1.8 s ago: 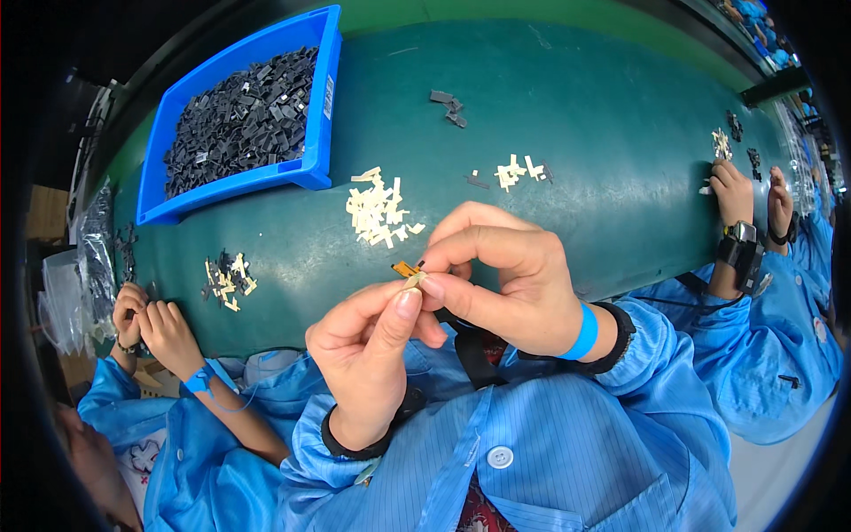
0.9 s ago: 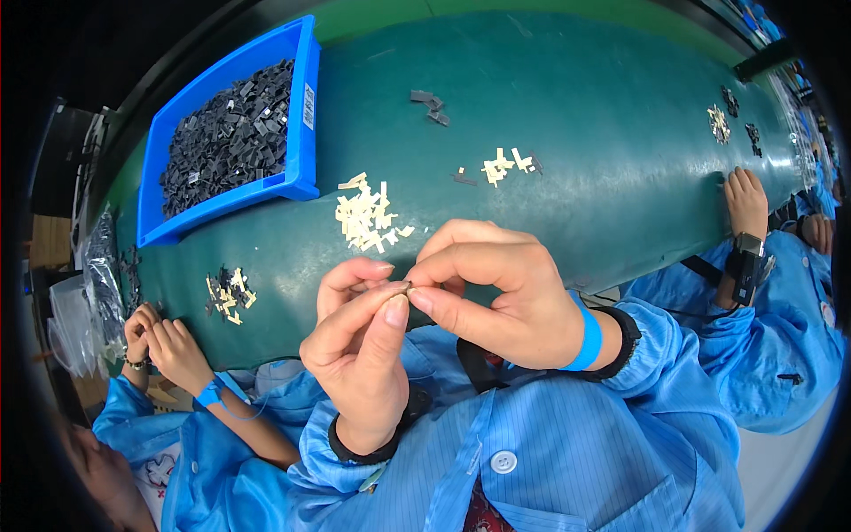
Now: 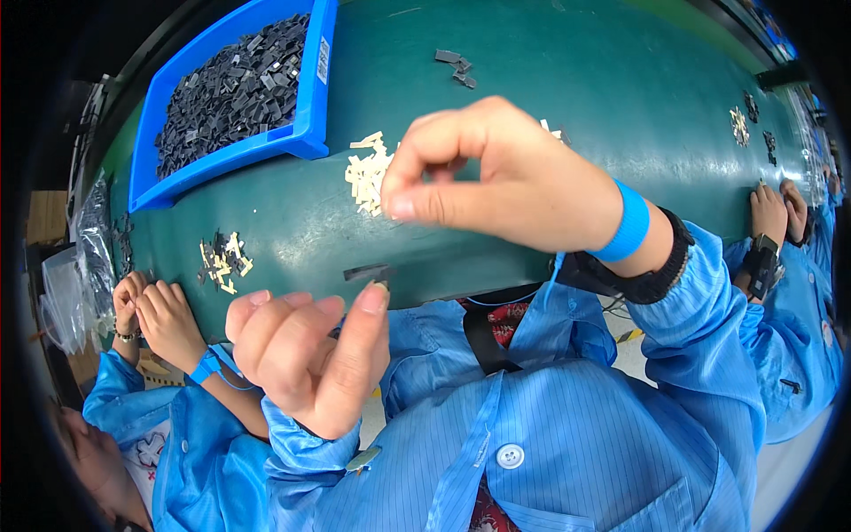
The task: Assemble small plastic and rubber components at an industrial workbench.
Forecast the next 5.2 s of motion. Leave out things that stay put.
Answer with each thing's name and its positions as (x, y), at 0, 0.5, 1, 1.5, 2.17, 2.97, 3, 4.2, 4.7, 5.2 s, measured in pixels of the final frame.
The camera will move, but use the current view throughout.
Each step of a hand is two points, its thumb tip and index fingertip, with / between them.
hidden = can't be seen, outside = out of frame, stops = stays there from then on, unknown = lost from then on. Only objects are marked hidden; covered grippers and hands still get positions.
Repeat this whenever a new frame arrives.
black and orange adhesive flex strip: (368, 273) (407, 274) (456, 38) (439, 38) (441, 219) (462, 202) (461, 203) (442, 228) (443, 231) (449, 233)
small dark plastic housing: (447, 56) (447, 56) (447, 56) (447, 56) (425, 234) (416, 243) (413, 243) (429, 254) stops
left hand: (364, 287)/(372, 287) (406, 303)/(423, 294) (376, 255)/(348, 215) (400, 270)/(363, 221) (399, 257)/(415, 208) (404, 264)/(408, 215) (402, 267)/(400, 216) (436, 275)/(420, 234) (436, 281)/(417, 246) (434, 283)/(413, 245)
right hand: (404, 195)/(401, 189) (445, 271)/(443, 261) (471, 56)/(474, 43) (470, 81)/(459, 43) (454, 263)/(477, 235) (469, 248)/(481, 205) (474, 246)/(483, 206) (461, 246)/(467, 236) (454, 253)/(468, 240) (456, 253)/(469, 239)

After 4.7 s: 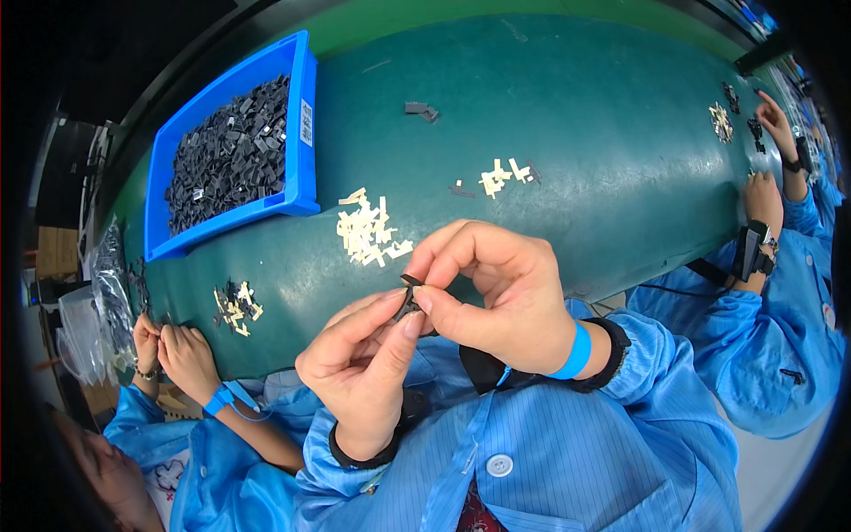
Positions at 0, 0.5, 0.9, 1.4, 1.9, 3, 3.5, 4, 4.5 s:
small dark plastic housing: (407, 305) (407, 302) (405, 305) (408, 296) (418, 291) (459, 273) (413, 306) (107, 305) hidden
left hand: (412, 322)/(392, 294) (410, 324)/(389, 293) (404, 333)/(387, 298) (406, 316)/(396, 277) (418, 314)/(405, 279) (450, 296)/(454, 261) (384, 327)/(403, 293) (112, 326)/(84, 281) (199, 253)/(182, 218)
right hand: (422, 299)/(432, 287) (423, 299)/(434, 285) (426, 298)/(429, 264) (436, 297)/(430, 278) (444, 289)/(435, 284) (492, 268)/(478, 281) (500, 310)/(516, 296) (541, 169)/(546, 167) (483, 182)/(481, 174)

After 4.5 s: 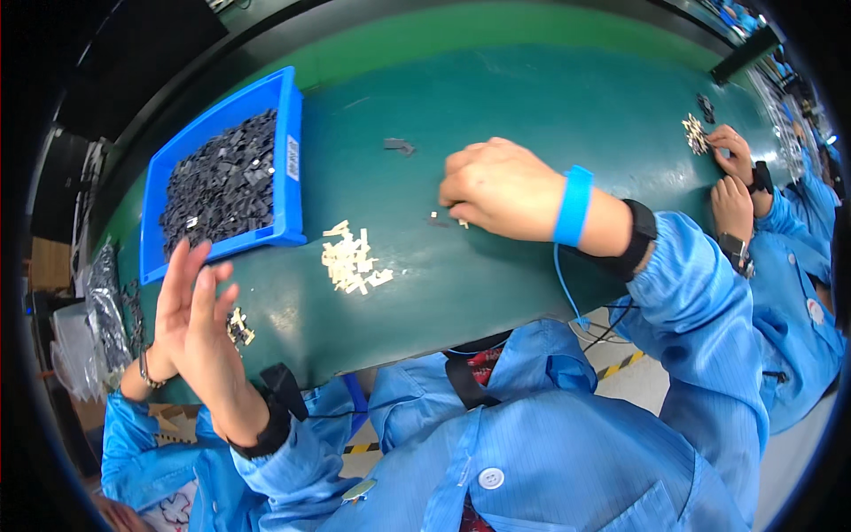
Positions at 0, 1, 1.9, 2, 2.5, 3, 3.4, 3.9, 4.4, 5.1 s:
black and orange adhesive flex strip: (436, 219) (418, 253) (436, 329) (436, 330) (426, 326) (398, 324) (377, 323) (339, 304) (361, 304) (371, 311)
left hand: (200, 277)/(183, 242) (381, 315)/(405, 287) (423, 339)/(426, 323) (429, 341)/(432, 326) (423, 340)/(432, 323) (425, 339)/(422, 329) (369, 338)/(380, 329) (328, 317)/(350, 307) (356, 322)/(372, 308) (370, 326)/(364, 308)
right hand: (462, 212)/(460, 204) (437, 260)/(440, 244) (462, 337)/(456, 307) (457, 332)/(456, 314) (453, 327)/(449, 312) (457, 335)/(444, 324) (398, 253)/(408, 246) (368, 273)/(366, 265) (376, 308)/(370, 296) (389, 318)/(387, 312)

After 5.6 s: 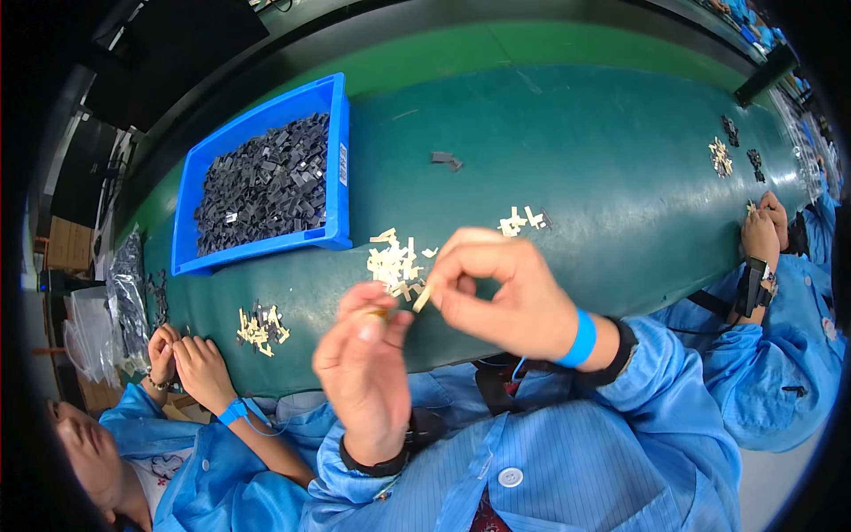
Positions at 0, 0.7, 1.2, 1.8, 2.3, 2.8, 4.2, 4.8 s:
black and orange adhesive flex strip: (378, 313) (391, 330) (409, 334) hidden hidden hidden hidden (740, 192)
small dark plastic housing: (440, 157) (440, 157) (440, 157) (440, 157) hidden hidden (439, 320) hidden
left hand: (376, 327)/(390, 308) (382, 350)/(401, 345) (398, 352)/(420, 350) (412, 338)/(413, 322) (391, 340)/(387, 330) (393, 324)/(389, 317) (468, 342)/(442, 321) (449, 344)/(445, 317)
right hand: (443, 296)/(442, 293) (419, 239)/(413, 236) (426, 332)/(431, 325) (468, 138)/(460, 116) (424, 167)/(415, 150) (427, 157)/(420, 142) (465, 336)/(474, 278) (732, 195)/(739, 196)

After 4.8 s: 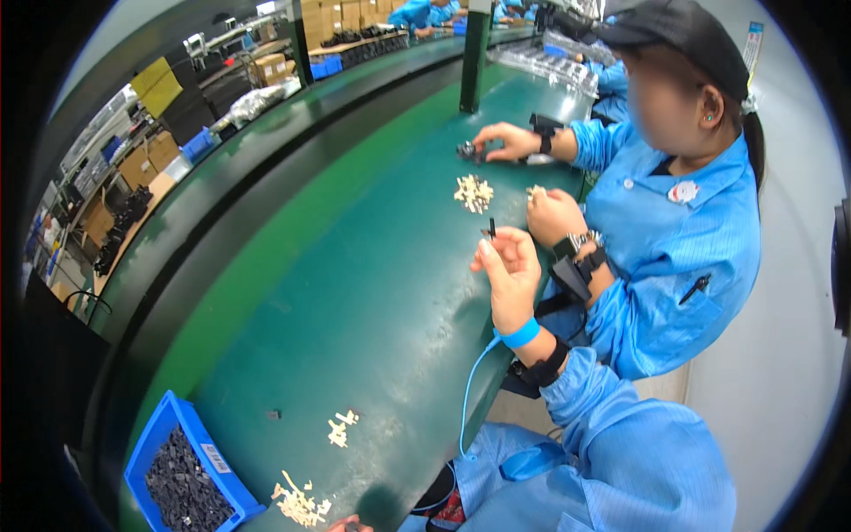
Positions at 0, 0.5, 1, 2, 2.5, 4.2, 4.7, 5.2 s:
black and orange adhesive flex strip: (491, 229) (478, 258) (336, 479) hidden hidden (344, 514) (347, 524) hidden
left hand: outside/(341, 522) outside outside outside/(305, 521) outside/(321, 528) outside/(339, 522) outside/(330, 521) (373, 524)/(333, 504)
right hand: (484, 242)/(494, 231) (481, 265)/(482, 268) (353, 488)/(352, 483) outside (358, 528)/(342, 513) (361, 516)/(358, 512) (356, 522)/(349, 514) (366, 523)/(372, 517)

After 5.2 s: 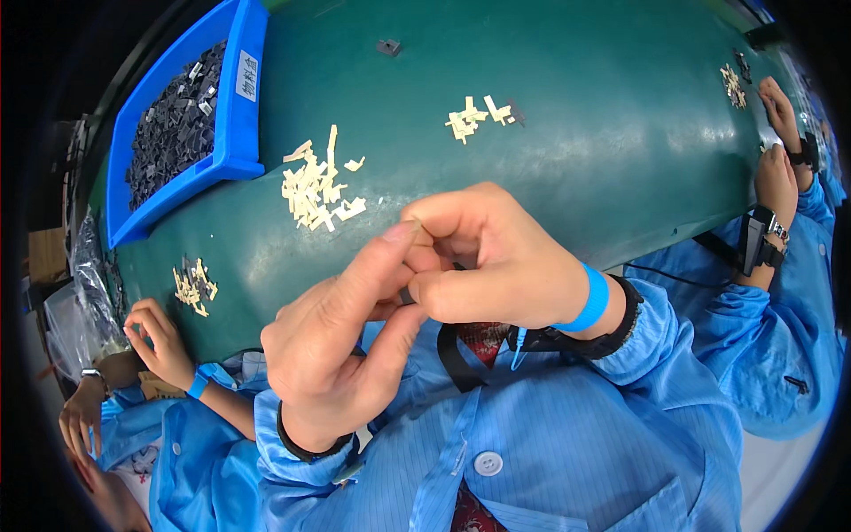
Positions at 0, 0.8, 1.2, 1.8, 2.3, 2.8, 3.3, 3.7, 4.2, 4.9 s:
small dark plastic housing: (393, 291) (406, 308) hidden hidden hidden hidden hidden hidden hidden hidden
left hand: (419, 298)/(400, 226) (371, 331)/(389, 300) (71, 194)/(67, 161) (95, 247)/(79, 219) (193, 156)/(184, 97) (149, 155)/(151, 112) (89, 231)/(90, 220) (84, 342)/(85, 337) (114, 333)/(111, 325) (106, 298)/(100, 324)
right hand: (417, 293)/(431, 287) (402, 327)/(425, 287) (491, 280)/(507, 270) (532, 242)/(536, 241) (535, 248)/(535, 239) (523, 243)/(525, 239) (518, 222)/(521, 222) (306, 300)/(308, 299) (151, 323)/(152, 322) (146, 326)/(144, 323)

